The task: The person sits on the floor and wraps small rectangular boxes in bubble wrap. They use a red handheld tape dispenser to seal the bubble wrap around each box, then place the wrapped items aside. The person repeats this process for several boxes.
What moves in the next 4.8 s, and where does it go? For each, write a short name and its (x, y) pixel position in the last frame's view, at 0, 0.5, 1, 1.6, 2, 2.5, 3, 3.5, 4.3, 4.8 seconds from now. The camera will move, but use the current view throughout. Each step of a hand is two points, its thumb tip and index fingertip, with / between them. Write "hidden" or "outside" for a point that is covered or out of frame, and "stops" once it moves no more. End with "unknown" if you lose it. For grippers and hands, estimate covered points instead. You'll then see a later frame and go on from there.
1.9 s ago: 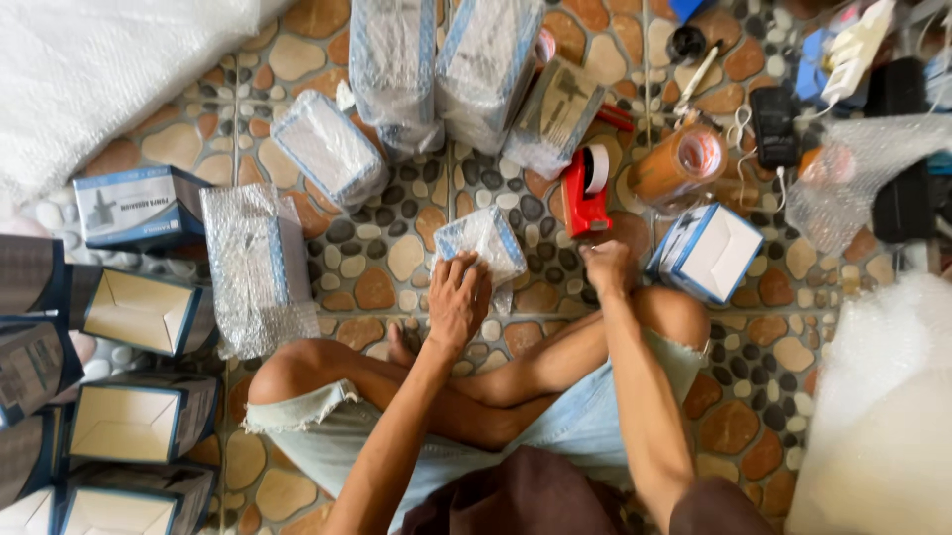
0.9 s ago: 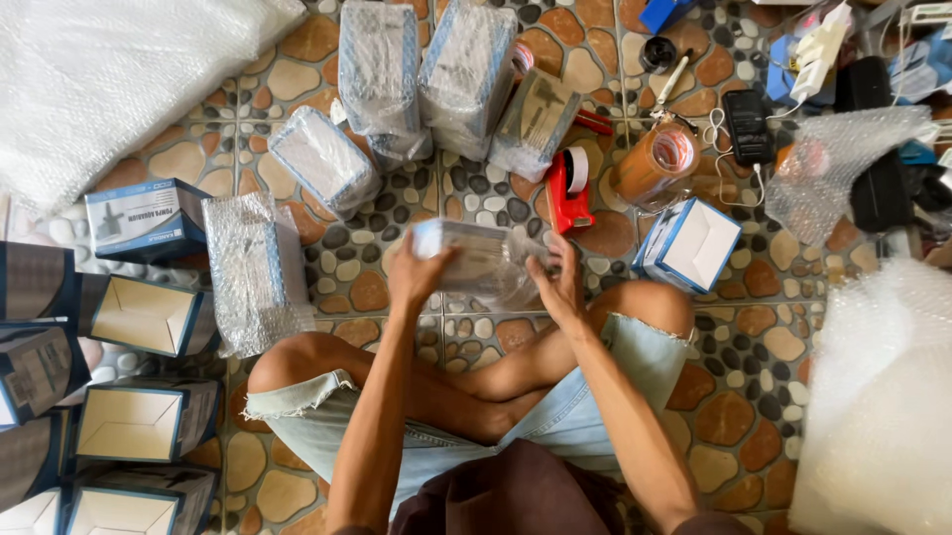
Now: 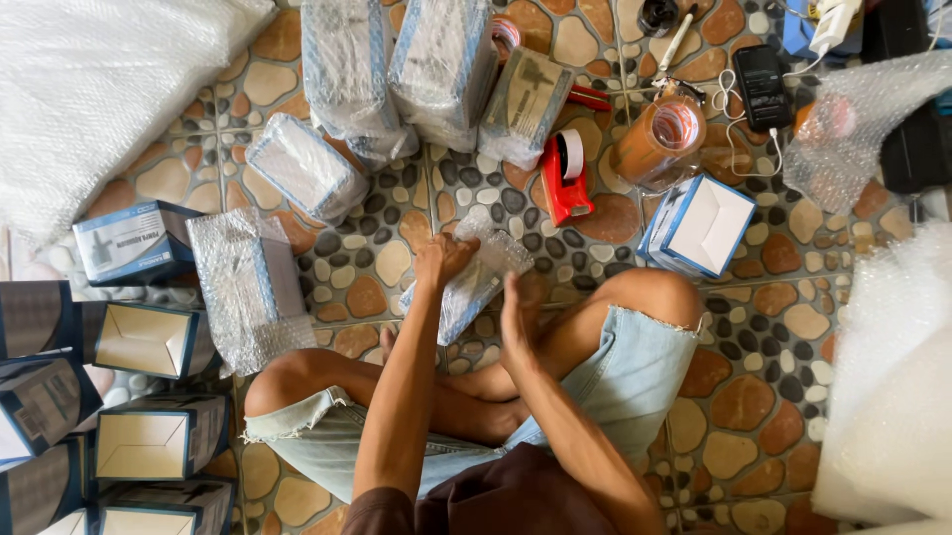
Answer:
bubble-wrapped blue and white box: (466, 278) (451, 238) (448, 247) (456, 267) (455, 269) (451, 269) (446, 265) (449, 265) (439, 256) (436, 259)
left hand: (485, 239)/(451, 241) (438, 274)/(426, 243) (479, 304)/(473, 273) (489, 315)/(476, 288) (490, 296)/(471, 269) (493, 291)/(471, 268) (495, 295)/(473, 272) (486, 285)/(453, 259) (476, 272)/(455, 259) (483, 273)/(448, 256)
right hand: (511, 266)/(534, 273) (471, 264)/(464, 236) (457, 275)/(473, 212) (455, 264)/(458, 253) (553, 203)/(554, 192) (581, 210)/(587, 218) (463, 257)/(482, 262) (536, 210)/(545, 208) (547, 237)/(554, 239) (451, 250)/(497, 225)

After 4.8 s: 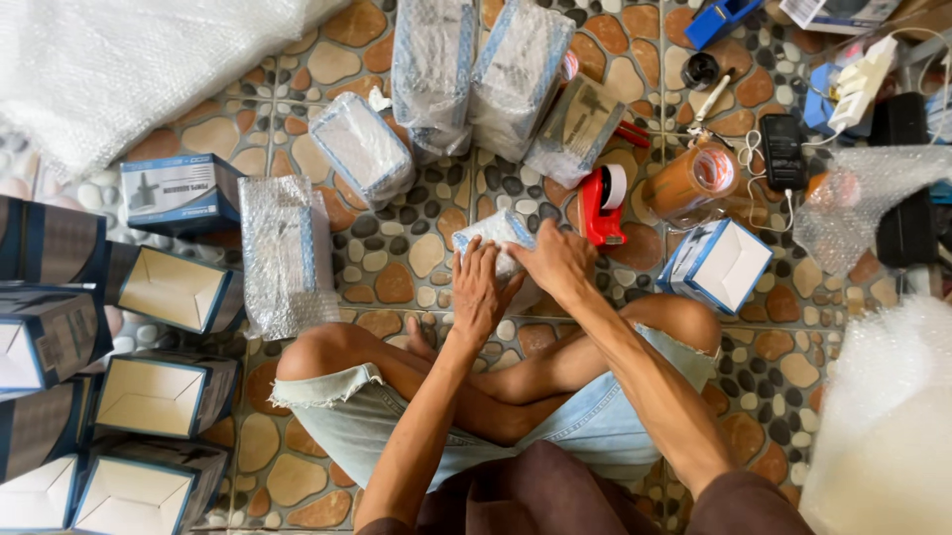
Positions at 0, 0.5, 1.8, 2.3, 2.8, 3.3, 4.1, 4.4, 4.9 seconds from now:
bubble-wrapped blue and white box: (495, 250) (504, 265) (361, 128) stops
bubble-wrapped blue and white box: (287, 256) (287, 256) (370, 236) (514, 255) (510, 255) (510, 252) (515, 254) stops
left hand: (526, 273)/(498, 252) (516, 285)/(484, 220) (409, 261)/(332, 232) (497, 274)/(475, 267) (498, 281)/(503, 268) (524, 296)/(523, 271) (525, 293)/(518, 272) (543, 280)/(528, 257) (529, 274)/(529, 258)
right hand: (505, 245)/(546, 231) (542, 264)/(537, 249) (474, 316)/(474, 289) (518, 276)/(539, 259) (511, 293)/(512, 267) (538, 271)/(529, 224) (518, 260)/(515, 250) (620, 217)/(626, 221) (608, 263)/(608, 269)

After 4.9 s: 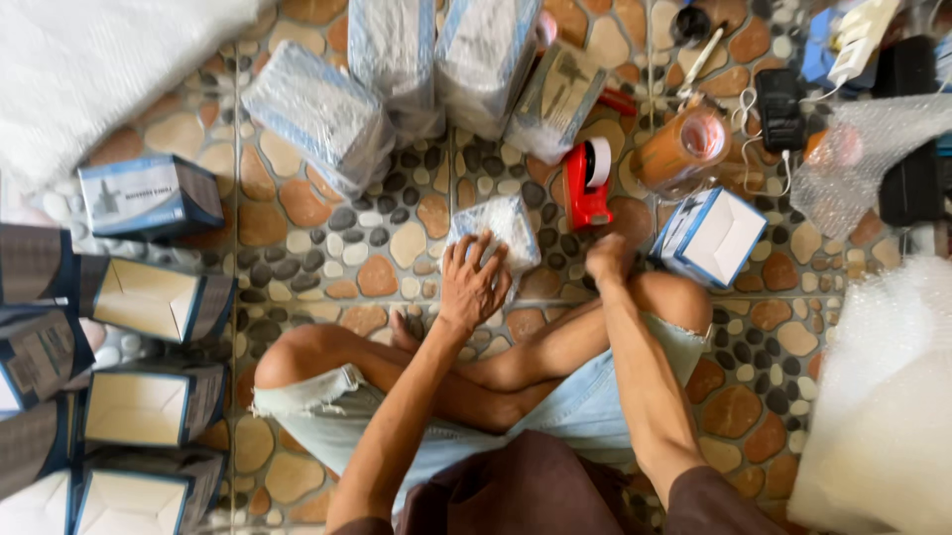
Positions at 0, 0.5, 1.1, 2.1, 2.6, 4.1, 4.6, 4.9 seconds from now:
bubble-wrapped blue and white box: (494, 241) (484, 239) (487, 252) (478, 253) (494, 242) (483, 237) (452, 243) (452, 252)
left hand: (507, 263)/(505, 247) (509, 262)/(505, 246) (524, 249)/(490, 234) (527, 265)/(481, 229) (516, 278)/(518, 194) (480, 259)/(475, 218) (461, 296)/(452, 256) (480, 304)/(465, 263)
right hand: (596, 240)/(596, 246) (495, 231)/(534, 234) (600, 207)/(604, 207) (516, 249)/(520, 225) (542, 221)/(550, 201) (513, 249)/(521, 228) (449, 294)/(450, 257) (458, 239)/(478, 181)

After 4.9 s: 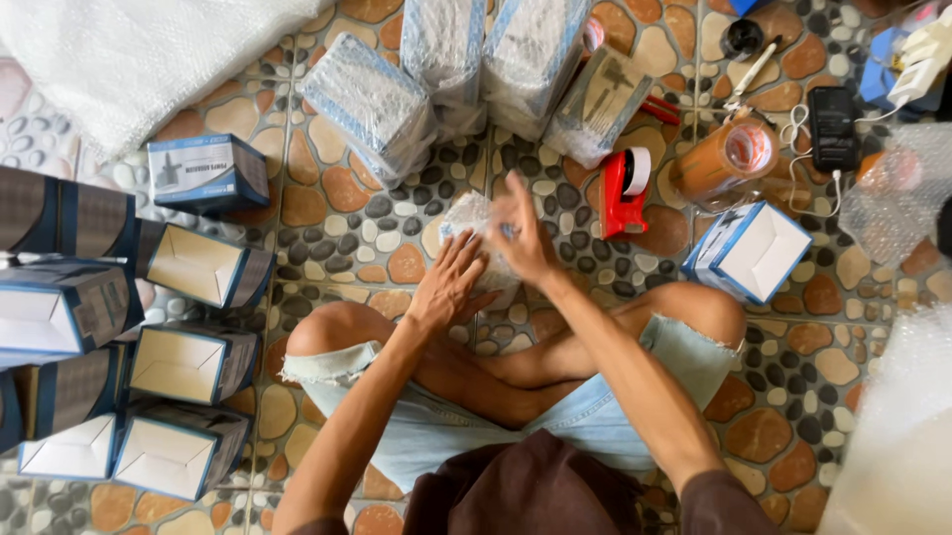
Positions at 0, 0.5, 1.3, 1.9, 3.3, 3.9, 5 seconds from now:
bubble-wrapped blue and white box: (479, 241) (489, 255) (502, 269) (504, 263) (484, 156) (492, 157) (492, 157)
blue and white product box: (750, 253) (750, 253) (750, 253) (750, 253) (750, 241) (728, 215) (470, 270)
left hand: (502, 297)/(490, 255) (509, 296)/(496, 266) (524, 284)/(521, 272) (526, 282)/(517, 264) (468, 169)/(447, 194) (241, 262)/(201, 271) (498, 330)/(526, 248)
right hand: (486, 230)/(510, 174) (481, 252)/(488, 258) (624, 238)/(628, 247) (517, 261)/(539, 264) (718, 233)/(793, 236) (709, 253)/(768, 197) (772, 287)/(788, 271)

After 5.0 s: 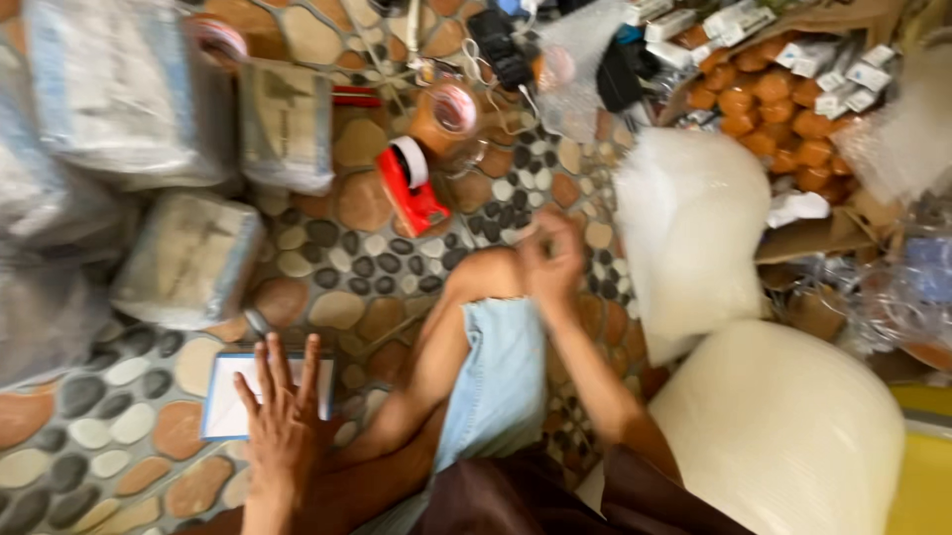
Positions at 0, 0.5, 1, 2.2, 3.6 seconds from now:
bubble-wrapped blue and white box: (187, 260) (187, 260) (187, 260) (187, 260) (41, 172)
blue and white product box: (268, 395) (195, 395) hidden (113, 398) (113, 398)
bubble wrap sheet: (692, 238) (692, 238) (697, 224) (353, 371) (357, 365)
bubble-wrapped box with pump picture: (286, 125) (286, 125) (286, 125) (286, 125) (154, 87)
left hand: (343, 424)/(311, 339) (254, 377)/(239, 333) (713, 258)/(650, 254) (286, 348)/(213, 294) (123, 214)/outside
right hand: (535, 235)/(538, 218) (652, 273)/(711, 244) (681, 283)/(688, 252) (436, 386)/(443, 348) (195, 168)/(194, 95)

